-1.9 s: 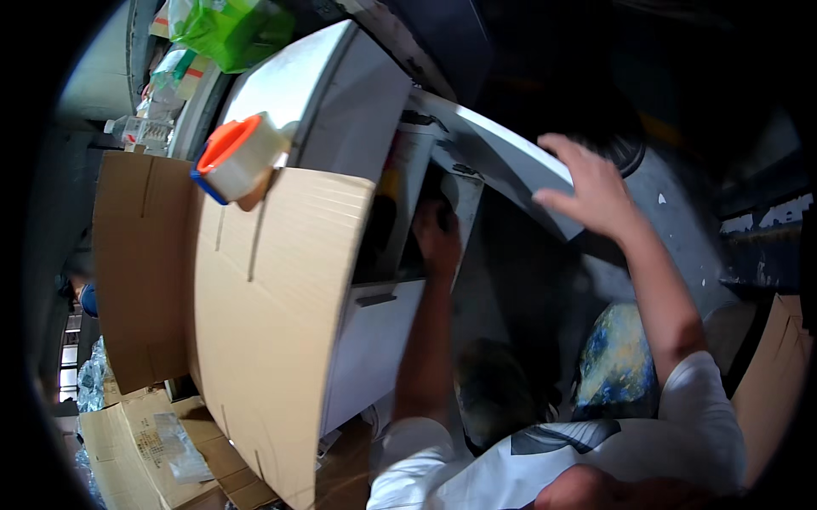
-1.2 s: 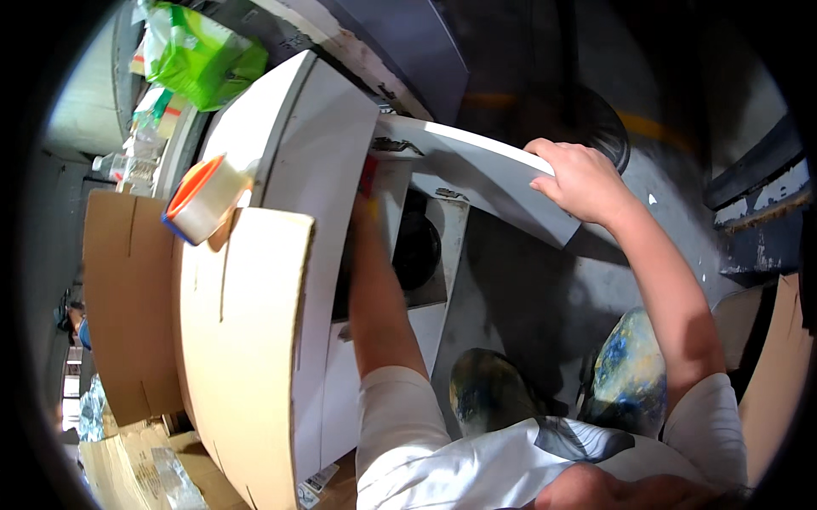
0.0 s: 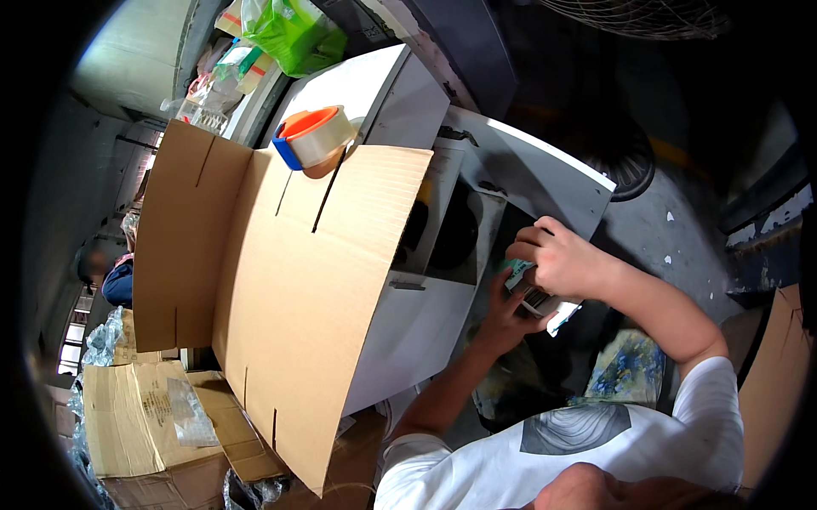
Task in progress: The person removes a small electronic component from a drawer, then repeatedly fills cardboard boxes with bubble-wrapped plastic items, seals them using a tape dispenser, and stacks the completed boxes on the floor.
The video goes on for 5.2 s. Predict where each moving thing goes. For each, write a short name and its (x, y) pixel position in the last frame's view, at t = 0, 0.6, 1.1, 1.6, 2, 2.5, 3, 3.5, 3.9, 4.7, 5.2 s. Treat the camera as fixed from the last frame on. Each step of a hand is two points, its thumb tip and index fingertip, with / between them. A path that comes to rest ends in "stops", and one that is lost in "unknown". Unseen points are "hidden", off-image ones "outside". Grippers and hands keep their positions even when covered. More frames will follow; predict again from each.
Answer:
white cabinet door: (534, 176) (534, 176) (533, 177) (528, 175) (508, 174) (495, 195) (483, 214) (472, 232) stops
small green and white box: (536, 291) (539, 289) (460, 221) hidden hidden hidden hidden hidden hidden hidden hidden
adhesive bandage in wrapper: hidden hidden (556, 152) (551, 175) (530, 195) (512, 335) hidden hidden hidden hidden hidden
left hand: (545, 311)/(554, 300) (538, 313)/(526, 285) (480, 245)/(435, 227) (419, 185)/(390, 174) (423, 188)/(392, 178) (491, 377)/(514, 368) unknown
right hand: (547, 284)/(538, 275) (542, 286)/(545, 279) (580, 153)/(586, 154) (567, 170)/(576, 171) (552, 189)/(562, 189) (554, 313)/(561, 314) unknown

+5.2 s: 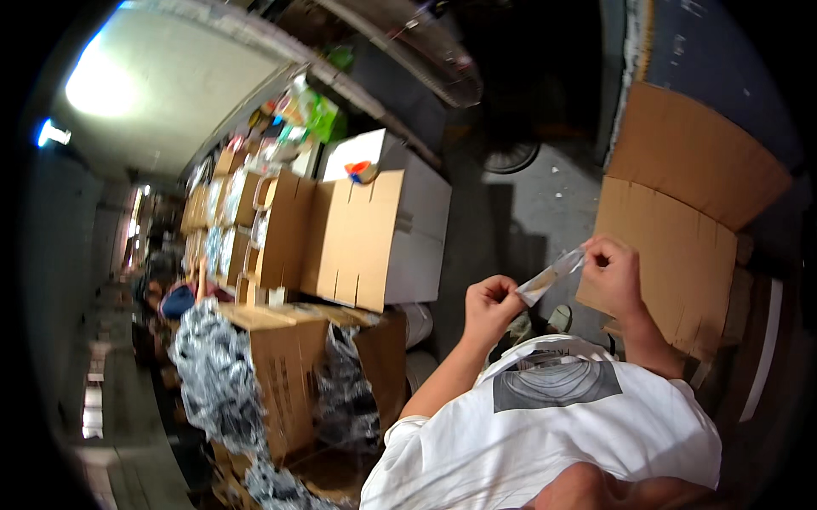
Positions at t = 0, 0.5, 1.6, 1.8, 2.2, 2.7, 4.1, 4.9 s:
adhesive bandage in wrapper: (550, 275) (413, 393) outside outside outside outside outside outside
left hand: (519, 293)/(518, 296) (414, 406)/(414, 407) outside outside outside outside outside outside
right hand: (585, 260)/(587, 261) (420, 405)/(410, 396) outside outside outside outside outside outside

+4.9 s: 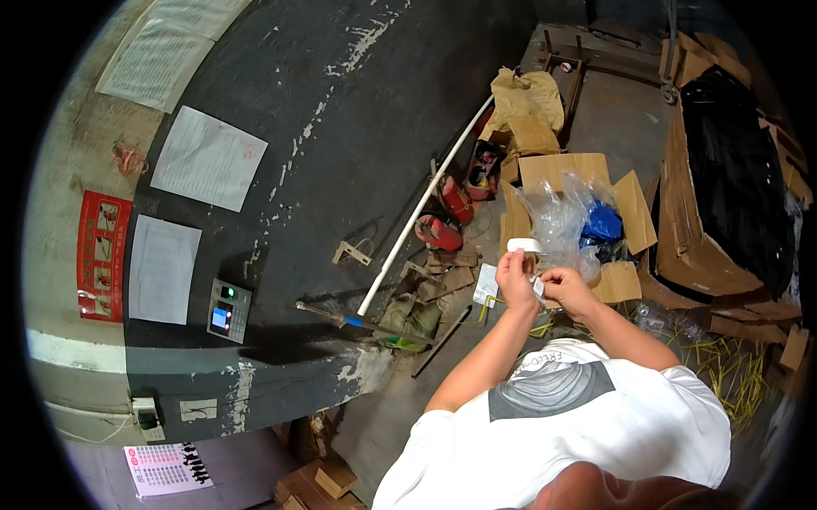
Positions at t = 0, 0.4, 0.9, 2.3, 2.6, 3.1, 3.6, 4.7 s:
adhesive bandage in wrapper: (525, 250) (499, 260) (444, 350) outside outside outside outside hidden
left hand: (516, 250)/(520, 257) (495, 263)/(499, 266) (450, 356)/(451, 350) outside outside outside outside outside
right hand: (537, 286)/(536, 283) (584, 219)/(584, 208) (465, 343)/(453, 337) outside outside outside outside outside

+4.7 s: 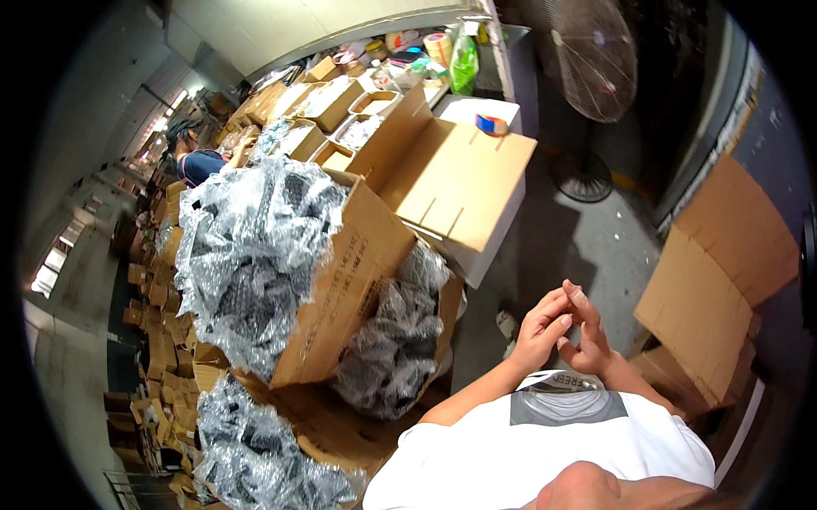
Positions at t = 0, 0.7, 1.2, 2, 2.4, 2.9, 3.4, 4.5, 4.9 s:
orange and blue tape dispenser: (492, 125) (492, 125) (490, 109) stops
bubble-wrapped black part: hidden hidden hidden (326, 97) (395, 151) (403, 114) stops
bubble-wrapped black part: hidden hidden hidden hidden hidden (388, 160) (438, 173) (440, 177) (418, 174)
bubble-wrapped black part: hidden hidden hidden hidden hidden hidden hidden (214, 303) (429, 221)
left hand: (566, 315)/(575, 293) (509, 230)/(495, 203) (471, 194)/(455, 185) (353, 150)/(318, 145) (205, 247)/(184, 242) (354, 161)/(349, 161) (242, 213)/(218, 212) (238, 245)/(226, 258) (428, 186)/(426, 196)
right hand: (563, 336)/(572, 294) (506, 158)/(497, 145) (491, 120)/(485, 114) (364, 159)/(327, 140) (406, 168)/(404, 169) (408, 163)/(401, 163) (443, 186)/(420, 188) (450, 170)/(437, 166) (431, 161)/(420, 158)

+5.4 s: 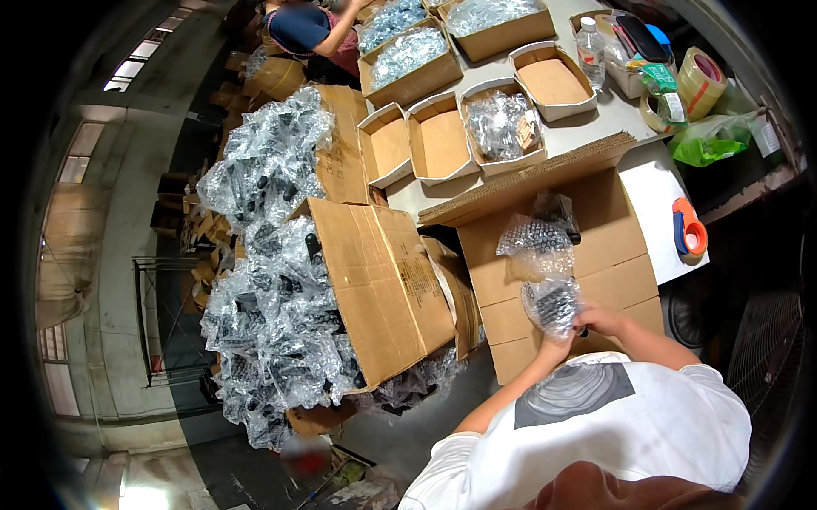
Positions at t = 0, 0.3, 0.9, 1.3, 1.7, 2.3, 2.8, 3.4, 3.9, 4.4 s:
folding cardboard box blank: (564, 280) (564, 280) (564, 280) (564, 280) (564, 280) (566, 254) (564, 261) (562, 267) (568, 268) (570, 266)
bubble-wrapped black part: (554, 306) (609, 272) (583, 249) (555, 252) (547, 262) stops
white cardboard tray: (502, 125) (502, 125) (502, 125) (502, 125) (534, 114) (523, 105) (635, 193) (582, 228) (625, 229) (621, 150)
clear bags of hardware: (502, 124) (502, 124) (502, 124) (502, 124) (502, 124) (517, 102) (626, 206) (585, 237) (555, 258) (555, 258)
left hand: (576, 325)/(576, 314) (563, 310)/(558, 292) (556, 295)/(545, 259) (558, 286)/(536, 251) (582, 356)/(592, 341) (563, 321)/(562, 310) (566, 325)/(562, 322) (579, 328)/(574, 307) (582, 314)/(586, 289) (580, 318)/(584, 297)
right hand: (574, 325)/(558, 301) (607, 269)/(603, 263) (581, 226)/(587, 215) (552, 190)/(553, 175) (537, 160)/(549, 156) (563, 115)/(550, 104) (697, 251)/(684, 208) (594, 279)/(599, 243) (646, 286)/(665, 266) (685, 207)/(691, 188)

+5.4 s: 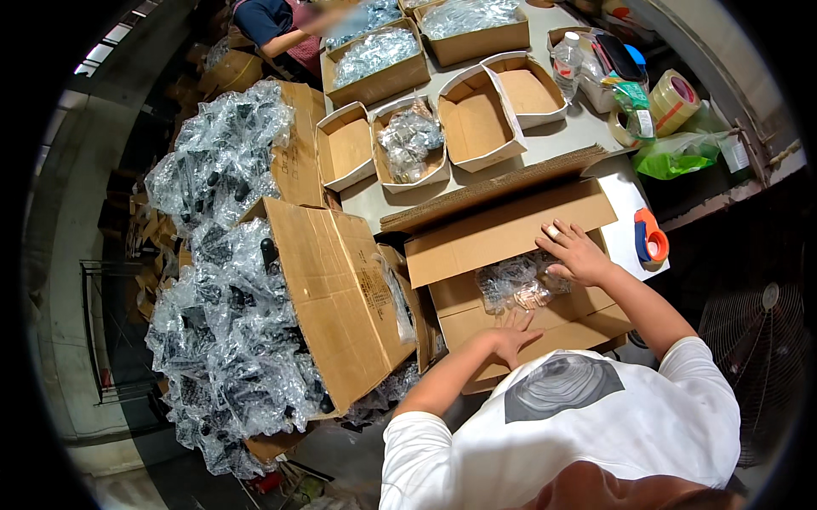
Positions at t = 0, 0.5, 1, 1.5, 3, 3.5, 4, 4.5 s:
orange and blue tape dispenser: (650, 238) (650, 238) (649, 234) (627, 220) (543, 286) (551, 274) (549, 283) (537, 290)
folding cardboard box blank: (517, 274) (514, 259) (517, 256) (516, 259) (529, 260) (516, 258) (523, 256) (524, 253)
left hand: (517, 377)/(544, 334) (509, 271)/(498, 262) (539, 294)/(514, 252) (534, 292)/(513, 255) (534, 205)/(529, 209) (546, 279)/(536, 246) (544, 311)/(545, 278) (537, 307)/(528, 254)
right hand: (551, 269)/(542, 238) (543, 258)/(540, 231) (634, 243)/(637, 233) (628, 237)/(642, 217) (561, 296)/(563, 268) (574, 268)/(572, 242) (565, 279)/(567, 252) (551, 294)/(555, 265)

